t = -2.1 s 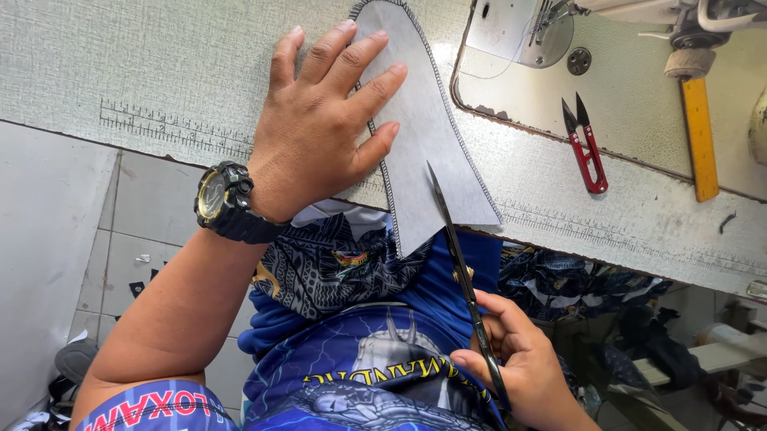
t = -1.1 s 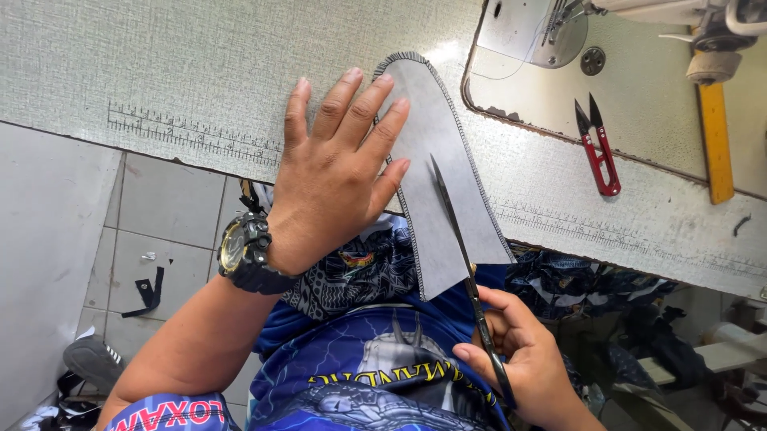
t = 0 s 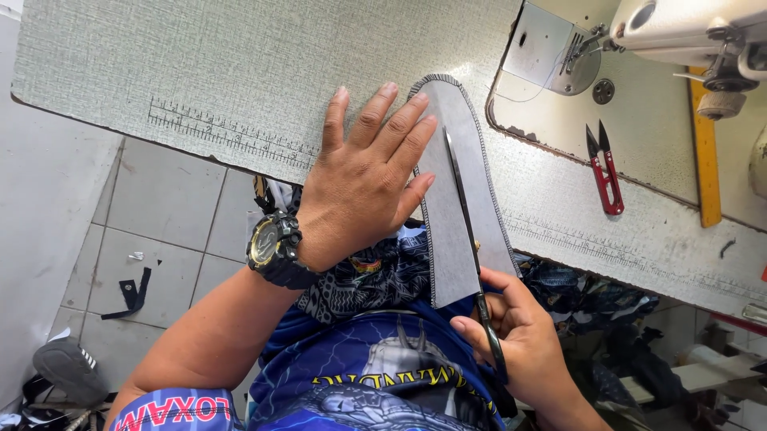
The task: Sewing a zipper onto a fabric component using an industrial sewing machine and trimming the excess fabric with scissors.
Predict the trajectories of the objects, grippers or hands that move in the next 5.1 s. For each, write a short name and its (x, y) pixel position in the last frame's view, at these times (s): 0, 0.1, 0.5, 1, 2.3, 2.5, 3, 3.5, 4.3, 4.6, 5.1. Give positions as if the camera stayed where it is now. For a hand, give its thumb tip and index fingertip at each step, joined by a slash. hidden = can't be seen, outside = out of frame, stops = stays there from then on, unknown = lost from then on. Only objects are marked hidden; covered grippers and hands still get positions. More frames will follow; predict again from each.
large black tailor's scissors: (476, 261) (475, 262) (471, 258) (472, 303) (509, 321) (509, 322) (511, 325) (499, 323) (494, 314) (494, 313) (511, 323)
gray and black fabric facing with stitched edge: (458, 192) (457, 192) (455, 193) (451, 225) (467, 238) (463, 244) (463, 244) (487, 243) (496, 245) (496, 243) (481, 242)
left hand: (433, 176)/(432, 121) (433, 176)/(435, 122) (436, 178)/(427, 103) (439, 170)/(427, 185) (473, 212)/(453, 226) (474, 216)/(451, 231) (473, 214)/(468, 217) (472, 186)/(449, 212) (476, 187)/(457, 216) (477, 185)/(456, 214) (488, 196)/(456, 221)
right hand: (457, 323)/(470, 273) (456, 319)/(467, 269) (452, 316)/(465, 264) (452, 364)/(466, 301) (498, 399)/(508, 324) (497, 397)/(509, 324) (502, 398)/(510, 325) (482, 395)/(493, 323) (474, 381)/(495, 314) (474, 383)/(492, 315) (500, 396)/(511, 324)

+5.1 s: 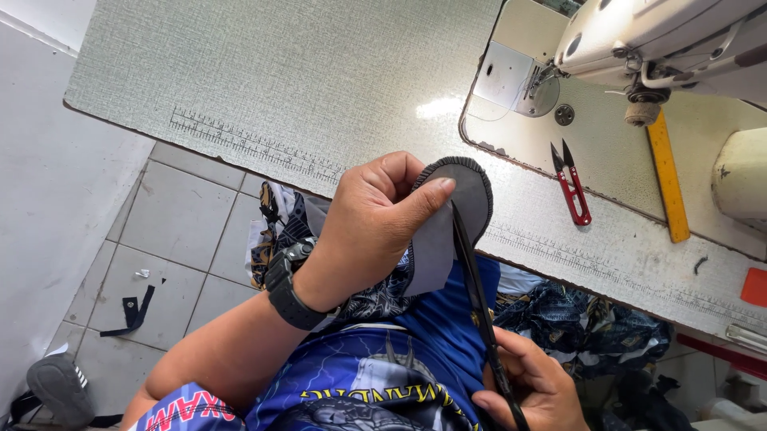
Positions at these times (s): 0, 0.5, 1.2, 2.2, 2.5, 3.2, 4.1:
large black tailor's scissors: (483, 318) (486, 324) (489, 324) (650, 249) (678, 219) (709, 217) (709, 217)
gray and black fabric facing with stitched edge: (443, 225) (437, 228) (436, 228) (434, 221) (433, 238) (465, 278) (462, 278)
left hand: (448, 184)/(421, 206) (454, 192)/(423, 211) (452, 191)/(424, 212) (429, 196)/(426, 200) (421, 229)/(423, 225) (435, 260)/(435, 260) (443, 265)/(434, 264)
right hand: (476, 397)/(489, 328) (483, 399)/(492, 329) (485, 398)/(495, 326) (596, 308)/(643, 266) (615, 269)/(658, 215) (509, 297)/(507, 259) (481, 314)/(500, 281)

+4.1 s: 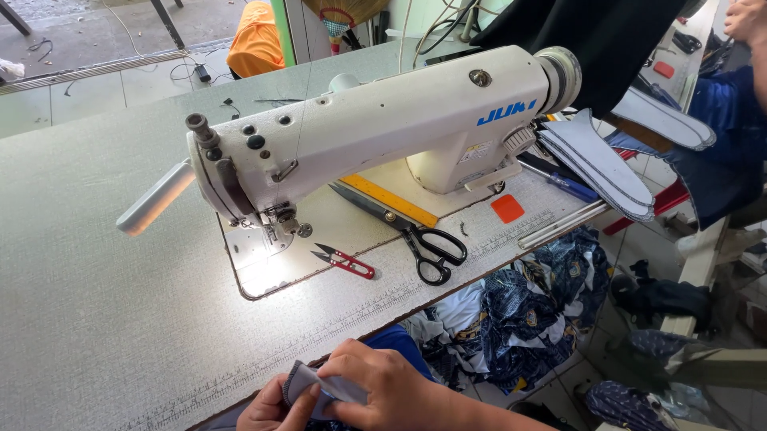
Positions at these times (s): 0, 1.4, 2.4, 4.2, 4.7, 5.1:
gray and black fabric facing with stitched edge: (321, 388) (323, 386) (328, 390) (339, 401) stops
left hand: (320, 386)/(311, 392) (326, 385)/(312, 372) (333, 385)/(336, 390) (337, 393)/(335, 406) (336, 396)/(335, 405) (328, 390)/(326, 401)
right hand: (331, 407)/(321, 374) (336, 377)/(341, 381) (338, 373)/(345, 378) unknown

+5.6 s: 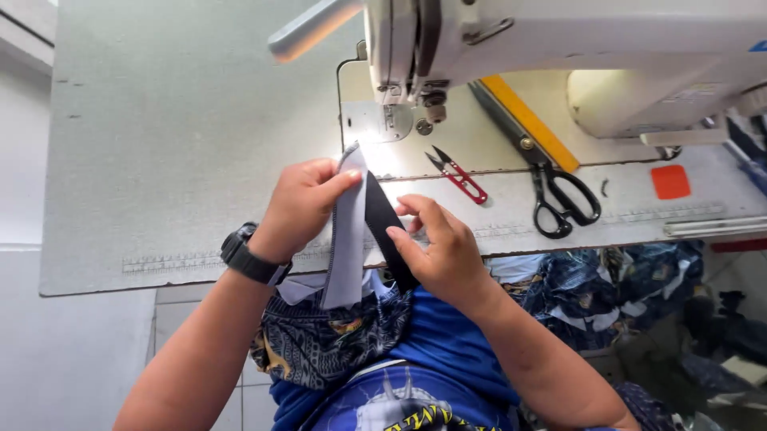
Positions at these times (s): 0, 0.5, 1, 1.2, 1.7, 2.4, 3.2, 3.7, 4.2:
gray and black fabric facing with stitched edge: (357, 227) (354, 213) (364, 217) (366, 217) (369, 224) (378, 214) (381, 200) (371, 171) (371, 171)
patterned garment with white inside and black zipper: (330, 335) (330, 335) (330, 335) (330, 335) (330, 335) (330, 335) (330, 335) (330, 335) (354, 311)
left hand: (350, 176)/(339, 194) (363, 172)/(351, 169) (362, 169)/(363, 171) (365, 176)/(369, 168) (357, 189)/(364, 177) (365, 164)/(374, 150) (372, 146)/(377, 136) (359, 274)/(371, 256) (326, 301)/(318, 267)
right hand: (393, 231)/(400, 202) (392, 220)/(385, 204) (394, 222)/(388, 206) (391, 225)/(389, 210) (391, 181)/(379, 157) (386, 123)/(404, 116) (406, 116)/(393, 96) (415, 213)/(420, 220) (363, 282)/(373, 285)

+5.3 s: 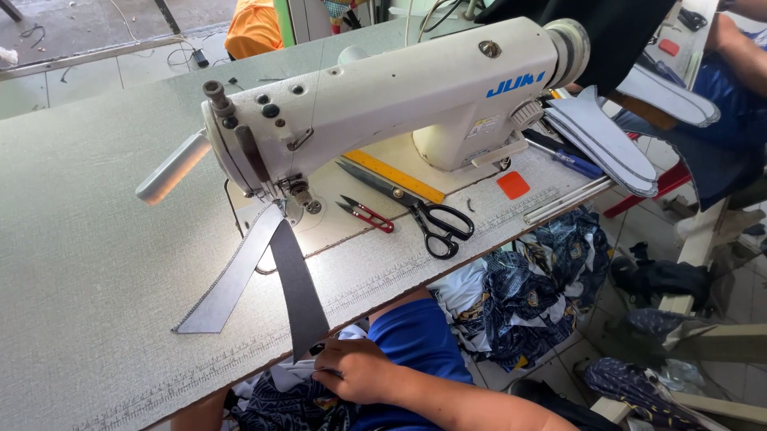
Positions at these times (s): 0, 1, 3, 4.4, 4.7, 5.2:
patterned garment with white inside and black zipper: (288, 395) (270, 425) (72, 422) (134, 414) (144, 407) (138, 401)
left hand: (264, 416)/(273, 421) outside outside (174, 365)/(170, 347) (175, 356)/(167, 335) (162, 372)/(161, 383)
right hand: (316, 375)/(320, 371) (330, 410)/(331, 411) (205, 371)/(161, 369) (196, 351)/(183, 352) (200, 356)/(196, 355) (198, 372)/(198, 371)

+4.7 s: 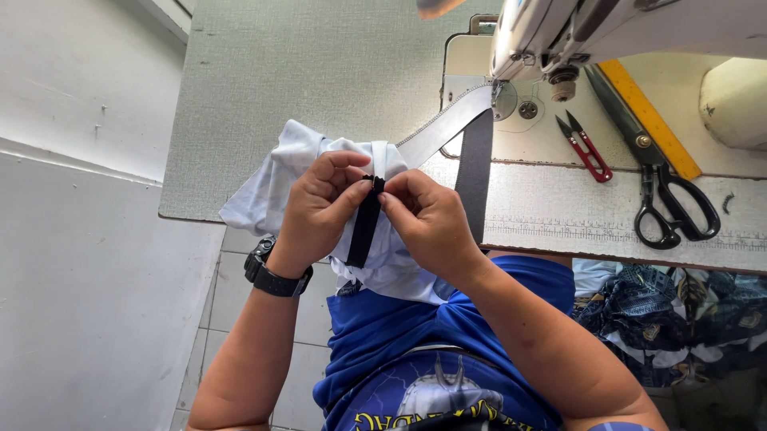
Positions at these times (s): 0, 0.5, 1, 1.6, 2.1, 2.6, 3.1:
patterned garment with white inside and black zipper: (338, 213) (335, 206) (344, 250) (365, 253) (356, 256) (289, 101) (407, 144)
left hand: (369, 184)/(369, 161) (354, 192)/(349, 201) (339, 194)/(329, 205) (364, 207)/(366, 189) (348, 220)/(341, 230) outside (496, 90)/(479, 94)
right hand: (385, 197)/(382, 194) (387, 211)/(388, 210) (338, 237)/(355, 214) (405, 226)/(391, 234) (379, 254)/(372, 250) (381, 155)/(364, 131) (475, 230)/(486, 191)

